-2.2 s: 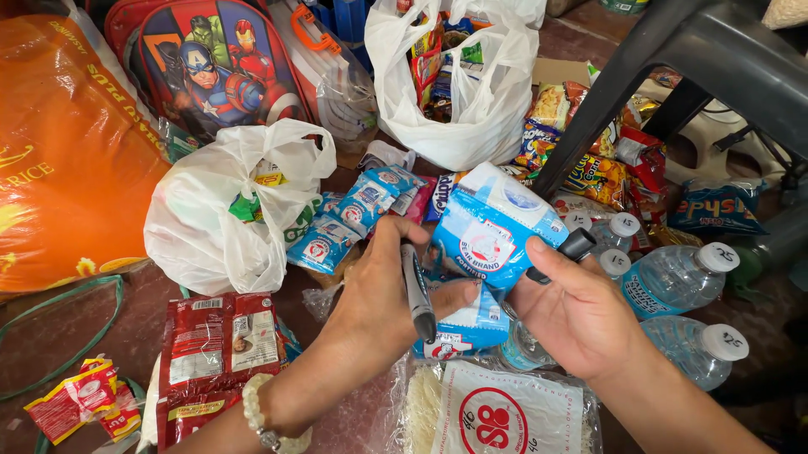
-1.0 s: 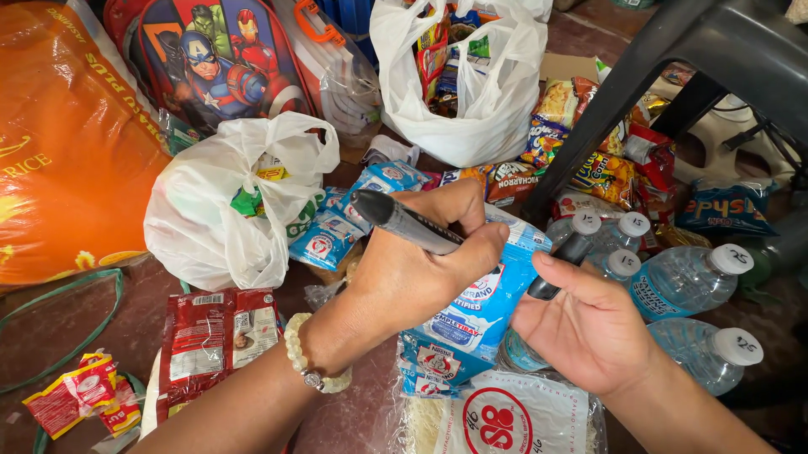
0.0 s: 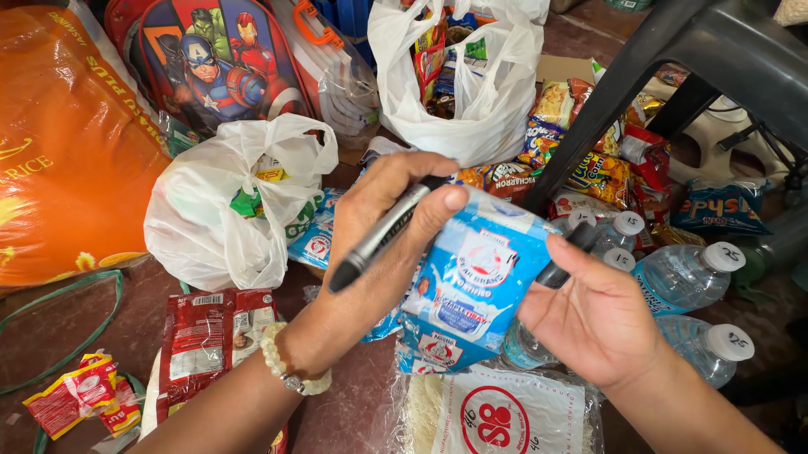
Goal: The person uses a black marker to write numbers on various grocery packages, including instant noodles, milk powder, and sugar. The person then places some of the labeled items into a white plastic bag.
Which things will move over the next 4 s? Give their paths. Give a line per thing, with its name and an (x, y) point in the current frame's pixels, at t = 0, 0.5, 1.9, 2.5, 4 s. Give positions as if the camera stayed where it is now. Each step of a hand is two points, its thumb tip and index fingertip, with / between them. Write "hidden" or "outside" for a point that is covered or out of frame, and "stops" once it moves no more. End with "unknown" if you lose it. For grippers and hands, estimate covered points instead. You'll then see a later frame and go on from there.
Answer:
black and silver marker: (385, 233) (386, 228) (378, 207) (403, 220) (423, 236)
black marker cap: (571, 250) (537, 286) (553, 267) (550, 271) (543, 286)
blue milk powder sachet strip: (470, 284) (468, 270) (467, 298) (469, 301) (465, 284)
left hand: (460, 199)/(445, 180) (449, 191)/(431, 175) (482, 216)/(446, 235) (497, 230)/(456, 246) (474, 193)/(449, 174)
right hand: (559, 238)/(507, 227) (520, 290)/(481, 269) (547, 254)/(484, 249) (542, 255)/(479, 246) (507, 289)/(479, 273)

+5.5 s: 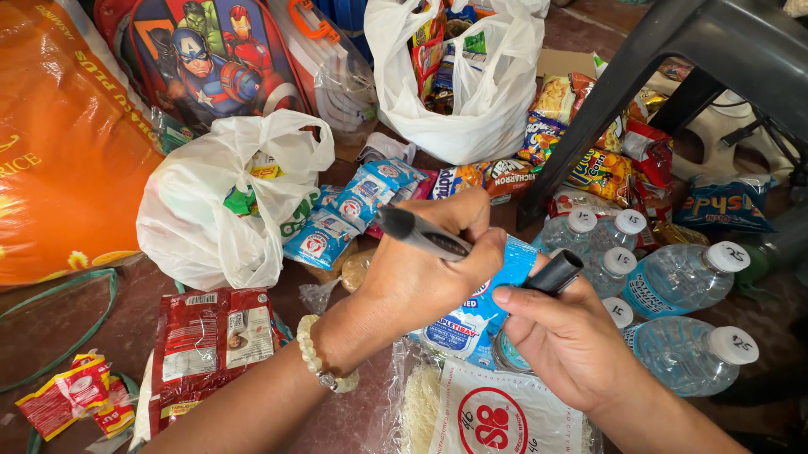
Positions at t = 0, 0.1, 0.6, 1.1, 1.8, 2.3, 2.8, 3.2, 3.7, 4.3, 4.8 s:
black and silver marker: (425, 236) (429, 239) (427, 248) (328, 191) (354, 248) (359, 282) (369, 239) (380, 245) (367, 196) (401, 221) (399, 227)
black marker cap: (553, 274) (551, 273) (547, 272) (512, 327) (470, 345) (470, 355) (482, 326) (522, 286) (534, 277) (538, 286) (537, 287)
blue milk powder sachet strip: (477, 305) (478, 305) (474, 309) (448, 309) (457, 318) (452, 406) stops
short blue milk powder sachet strip: (381, 323) (381, 323) (381, 323) (381, 323) (381, 323) (383, 311) (368, 279) (419, 328) (457, 303) (450, 329) (452, 328)
left hand: (499, 236)/(463, 248) (500, 243)/(465, 253) (501, 251)/(466, 258) (354, 161)/(375, 205) (363, 263)/(352, 269) (372, 306)/(352, 308) (357, 255)/(355, 222) (404, 288)/(441, 259) (460, 193)/(452, 212) (492, 228)/(451, 247) (500, 235)/(459, 254)
right hand: (502, 291)/(489, 253) (504, 296)/(491, 253) (498, 295)/(486, 254) (479, 355)/(469, 350) (458, 362)/(436, 326) (447, 371)/(428, 338) (456, 344)/(439, 319) (481, 295)/(460, 263) (490, 282)/(470, 264) (489, 296)/(472, 267) (489, 300)/(474, 265)

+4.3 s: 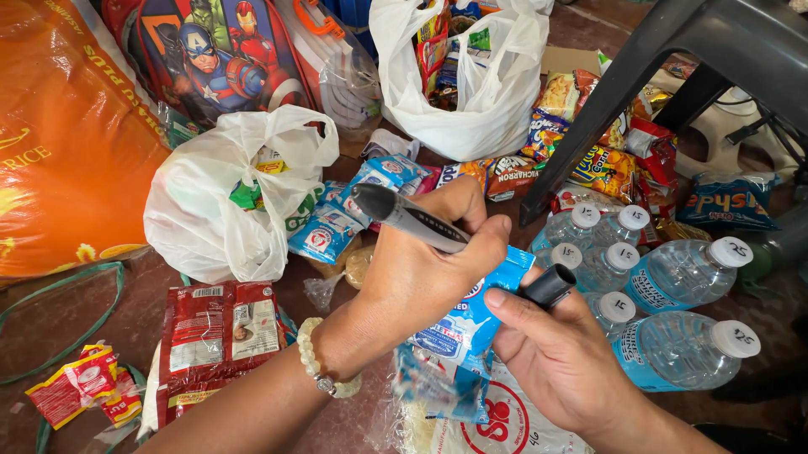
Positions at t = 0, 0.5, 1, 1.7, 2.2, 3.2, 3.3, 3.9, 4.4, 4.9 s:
black and silver marker: (413, 219) (411, 225) (411, 260) (402, 214) (407, 226) (421, 223) (408, 211) (346, 214) (363, 272) (357, 227)
black marker cap: (548, 286) (547, 287) (614, 243) (537, 282) (547, 282) (541, 286) (538, 281) (484, 326) (460, 354) (473, 331)
short blue milk powder sachet strip: (465, 325) (466, 325) (509, 252) (458, 293) (461, 312) (459, 323) (455, 317) (451, 317) (440, 338) (443, 341)
long blue milk powder sachet strip: (341, 214) (341, 214) (341, 214) (341, 214) (341, 214) (341, 214) (341, 214) (341, 214) (341, 214) (368, 193)
left hand: (504, 227)/(462, 246) (512, 235)/(470, 253) (489, 230)/(466, 200) (457, 166)/(418, 141) (501, 236)/(460, 255) (502, 250)/(464, 265) (482, 223)/(452, 246) (393, 205)/(380, 231) (345, 280)/(354, 269) (336, 238)/(329, 232)
right hand: (499, 296)/(481, 267) (498, 300)/(484, 265) (565, 233)/(546, 209) (497, 286)/(475, 276) (496, 300)/(491, 274) (490, 306)/(481, 273) (493, 305)/(478, 277) (464, 345)/(458, 325) (455, 369)/(441, 317) (454, 348)/(447, 312)

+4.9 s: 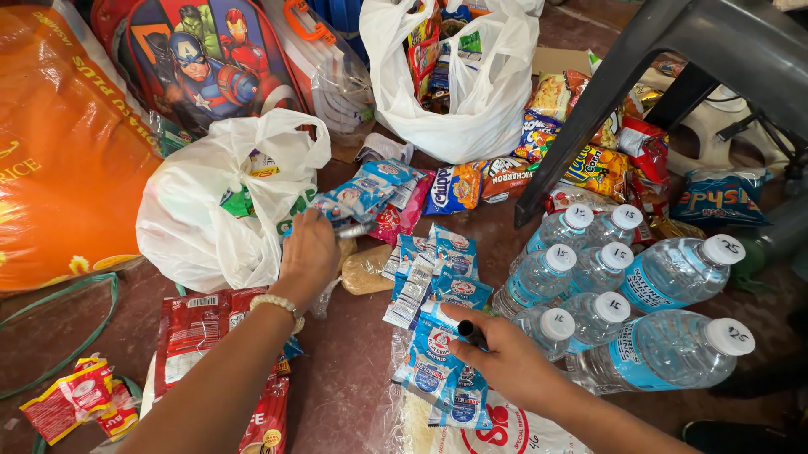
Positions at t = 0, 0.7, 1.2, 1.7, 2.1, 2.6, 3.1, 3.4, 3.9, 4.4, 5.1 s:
black and silver marker: (353, 230) (346, 65) (285, 51) (421, 269) (443, 264) (366, 192) (396, 294) (415, 227) (424, 248) (413, 248) (417, 243)
black marker cap: (471, 332) (481, 317) (556, 259) (567, 248) (559, 252) (519, 283) (575, 237) (590, 248) (649, 233) (595, 243) (556, 239)
long blue milk powder sachet strip: (355, 201) (378, 169) (464, 186) (498, 294) (473, 296) (447, 307) (479, 303) (478, 313) (480, 332) (477, 337) (470, 338)
left hand: (332, 240)/(325, 235) (346, 104)/(349, 72) (405, 141)/(415, 131) (415, 308)/(400, 305) (455, 300)/(445, 303) (369, 204)/(370, 180) (435, 277)/(458, 272) (466, 236)/(453, 189) (470, 262)/(451, 246) (462, 270)/(455, 253) (457, 273)/(458, 260)
right hand: (451, 350)/(444, 314) (452, 331)/(442, 303) (553, 237)/(525, 208) (539, 240)/(531, 232) (533, 253)/(520, 241) (494, 296)/(485, 299) (553, 235)/(525, 232) (527, 256)/(555, 249) (568, 237)/(609, 238) (528, 264)/(562, 247) (533, 249)/(498, 253)

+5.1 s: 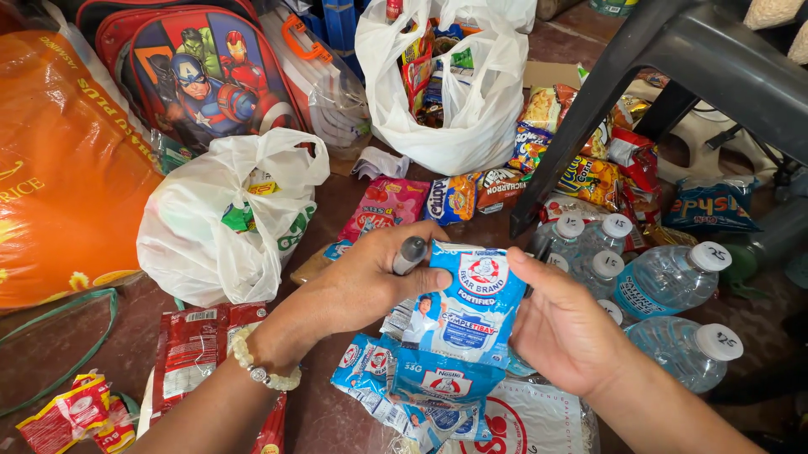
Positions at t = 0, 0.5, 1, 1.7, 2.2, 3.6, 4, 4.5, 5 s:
black and silver marker: (409, 255) (382, 228) (416, 236) (424, 256) (399, 297) (410, 250) (416, 263) (397, 275) (357, 217)
black marker cap: (543, 248) (534, 263) (534, 268) (531, 268) (586, 240) (552, 271) (552, 271) (601, 237) (529, 272)
long blue milk powder sachet strip: (454, 343) (446, 353) (441, 362) (442, 366) (475, 305) (446, 354) (446, 354) (470, 310) (437, 298)
left hand: (448, 283)/(449, 270) (469, 217)/(456, 244) (497, 248)/(456, 269) (506, 270)/(461, 284) (473, 270)/(445, 240) (482, 261)/(443, 273) (486, 268)/(452, 278) (467, 254)/(440, 220) (428, 194)/(400, 160)
right hand: (521, 259)/(489, 263) (508, 252)/(471, 254) (517, 258)/(477, 261) (515, 263)/(481, 262) (579, 220)/(532, 229) (512, 279)/(522, 278) (512, 277)/(521, 277) (553, 243)/(572, 246) (511, 263)/(466, 260)

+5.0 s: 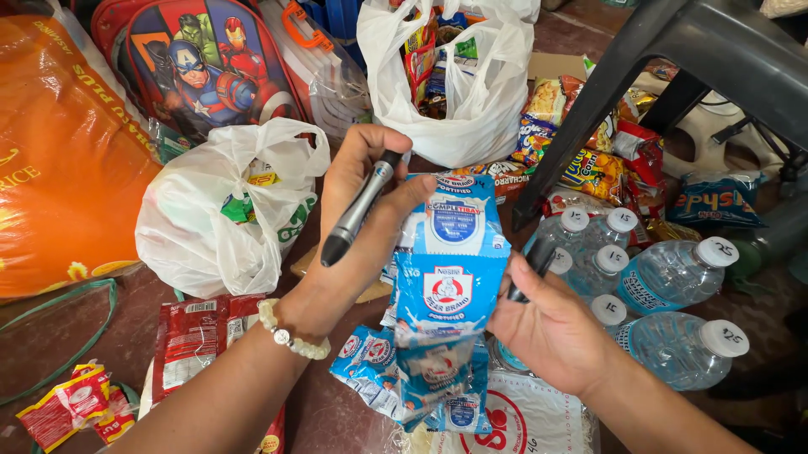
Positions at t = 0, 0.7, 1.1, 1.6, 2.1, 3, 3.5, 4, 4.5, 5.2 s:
black and silver marker: (361, 208) (356, 221) (401, 233) (405, 243) (377, 250) (376, 236) (413, 377) (442, 438) (393, 273) (368, 231)
black marker cap: (535, 265) (559, 260) (557, 263) (554, 264) (563, 256) (529, 282) (575, 231) (574, 229) (534, 273) (534, 279)
long blue milk powder sachet strip: (442, 290) (447, 316) (440, 329) (441, 329) (445, 310) (422, 303) (470, 239) (447, 257) (423, 330) (428, 328)
left hand: (434, 185)/(405, 150) (456, 181)/(436, 184) (487, 231)/(447, 247) (491, 238)/(449, 253) (462, 218)/(450, 195) (450, 211)/(426, 174) (446, 350)/(476, 335) (443, 442)/(470, 419) (488, 264)/(452, 239) (461, 233)/(424, 249)
right hand: (517, 256)/(471, 253) (523, 268)/(490, 241) (522, 274)/(486, 240) (521, 274)/(488, 245) (531, 263)/(496, 238) (517, 295)/(473, 268) (567, 213)/(515, 197) (568, 210)/(512, 195) (528, 259)/(483, 259) (532, 268)/(463, 255)

